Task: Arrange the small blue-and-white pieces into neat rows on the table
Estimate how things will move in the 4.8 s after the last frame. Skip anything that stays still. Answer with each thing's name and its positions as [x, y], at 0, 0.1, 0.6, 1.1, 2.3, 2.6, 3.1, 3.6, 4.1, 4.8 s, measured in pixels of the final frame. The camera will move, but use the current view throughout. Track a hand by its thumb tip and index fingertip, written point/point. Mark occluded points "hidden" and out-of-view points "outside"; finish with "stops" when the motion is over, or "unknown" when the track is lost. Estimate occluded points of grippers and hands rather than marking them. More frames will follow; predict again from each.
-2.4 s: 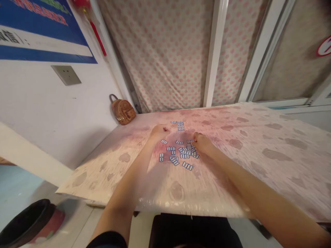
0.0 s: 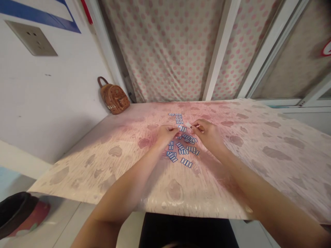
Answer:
stack of blue-and-white strips: [183, 129] [185, 128] [183, 126] [185, 125] [188, 125] [188, 125] [190, 126] [188, 126] [179, 122] [180, 124]
left hand: [179, 129]/[182, 131] [181, 128]/[184, 130] [181, 125]/[185, 128] [183, 124]/[184, 129] [188, 124]/[187, 127] [188, 124]/[187, 127] [188, 125]/[188, 126] [187, 126]/[187, 127] [177, 120]/[177, 122] [177, 122]/[177, 124]
right hand: [194, 128]/[191, 130] [193, 127]/[190, 128] [189, 130]/[185, 129] [190, 127]/[191, 125] [190, 126]/[193, 129] [189, 127]/[192, 130] [193, 123]/[193, 128] [190, 126]/[192, 130] [191, 137]/[192, 135] [194, 131]/[188, 132]

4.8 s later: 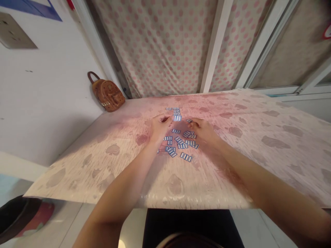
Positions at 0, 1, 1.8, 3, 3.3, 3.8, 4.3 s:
stack of blue-and-white strips: [177, 118] [186, 122] stops
left hand: [174, 117]/[175, 118] [185, 122]/[184, 121] [182, 120]/[182, 120] [178, 118]/[178, 119] [181, 119]/[181, 119] stops
right hand: [192, 124]/[186, 126] [190, 124]/[196, 130] [188, 125]/[186, 118] [189, 120]/[192, 122] [190, 121]/[193, 123] [189, 121]/[192, 123] [189, 124]/[185, 119]

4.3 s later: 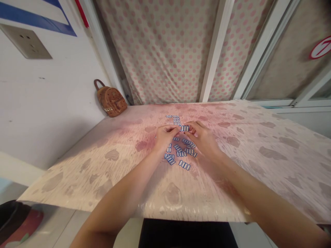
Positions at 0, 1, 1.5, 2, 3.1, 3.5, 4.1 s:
stack of blue-and-white strips: [185, 128] [177, 126] [183, 129] [184, 131] [184, 129] [184, 131] [168, 118]
left hand: [182, 128]/[182, 128] [174, 125]/[174, 126] [180, 128]/[180, 128] [183, 130]/[183, 130] [182, 129]/[182, 129] [182, 131]/[181, 132] [166, 119]/[165, 120]
right hand: [187, 132]/[184, 127] [189, 137]/[187, 138] [189, 132]/[190, 137] [188, 132]/[193, 137] [188, 130]/[189, 134] [187, 132]/[189, 136] [201, 126]/[200, 131]

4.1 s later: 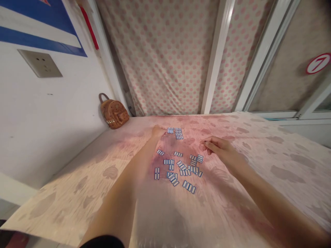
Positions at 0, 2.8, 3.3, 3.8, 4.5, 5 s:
short blue-and-white piece: [157, 174] [157, 174] [157, 173] [167, 154] [171, 156] [190, 148]
left hand: [168, 132]/[167, 133] [158, 149]/[157, 150] [160, 175]/[158, 167] [166, 150]/[165, 148] [169, 159]/[168, 157] [182, 157]/[181, 154]

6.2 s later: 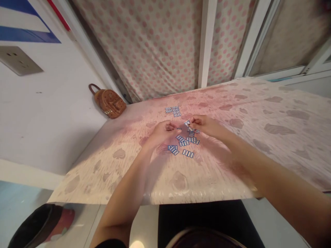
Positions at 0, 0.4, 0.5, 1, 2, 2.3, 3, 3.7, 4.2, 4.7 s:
short blue-and-white piece: [187, 123] [208, 128] stops
stack of blue-and-white strips: [172, 148] [172, 148] [173, 148] [174, 124] [202, 114] [199, 114] [200, 113] [186, 124] [185, 125] [186, 123]
left hand: [179, 133]/[176, 131] [169, 151]/[168, 147] [171, 150]/[168, 147] [171, 129]/[171, 128] [192, 142]/[190, 138] [190, 140]/[187, 137] [182, 132]/[181, 131] [184, 126]/[182, 127] stops
right hand: [190, 126]/[192, 127] [209, 122]/[210, 118] [204, 123]/[204, 122] [189, 140]/[189, 137] [206, 115]/[204, 117] [206, 116]/[202, 118] [204, 113]/[205, 113] [192, 123]/[194, 125] [191, 125]/[193, 126] [189, 125]/[189, 120]

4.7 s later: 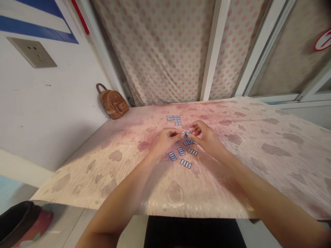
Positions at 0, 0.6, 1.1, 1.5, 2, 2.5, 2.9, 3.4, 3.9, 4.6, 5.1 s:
stack of blue-and-white strips: [187, 132] [186, 134] [187, 133] [197, 124] [207, 117] [193, 128] [189, 133] [186, 130] stops
blue-and-white strip: [193, 152] [193, 152] [193, 152] [193, 152] [194, 152] [177, 132] [188, 128] hidden hidden hidden hidden
left hand: [185, 135]/[183, 138] [186, 133]/[180, 138] [185, 131]/[179, 137] [181, 142]/[178, 140] [194, 153]/[195, 152] [179, 129]/[177, 129] [186, 130]/[184, 131] [182, 128]/[180, 128] [183, 129]/[180, 124] [184, 132]/[183, 127] [184, 132]/[183, 126]
right hand: [190, 135]/[190, 130] [190, 133]/[192, 135] [190, 133]/[193, 136] [201, 125]/[203, 128] [210, 119]/[212, 122] [197, 127]/[199, 129] [191, 130]/[194, 132] [186, 134]/[190, 137] [189, 132]/[191, 135] [187, 136]/[185, 123] [187, 136]/[185, 127]

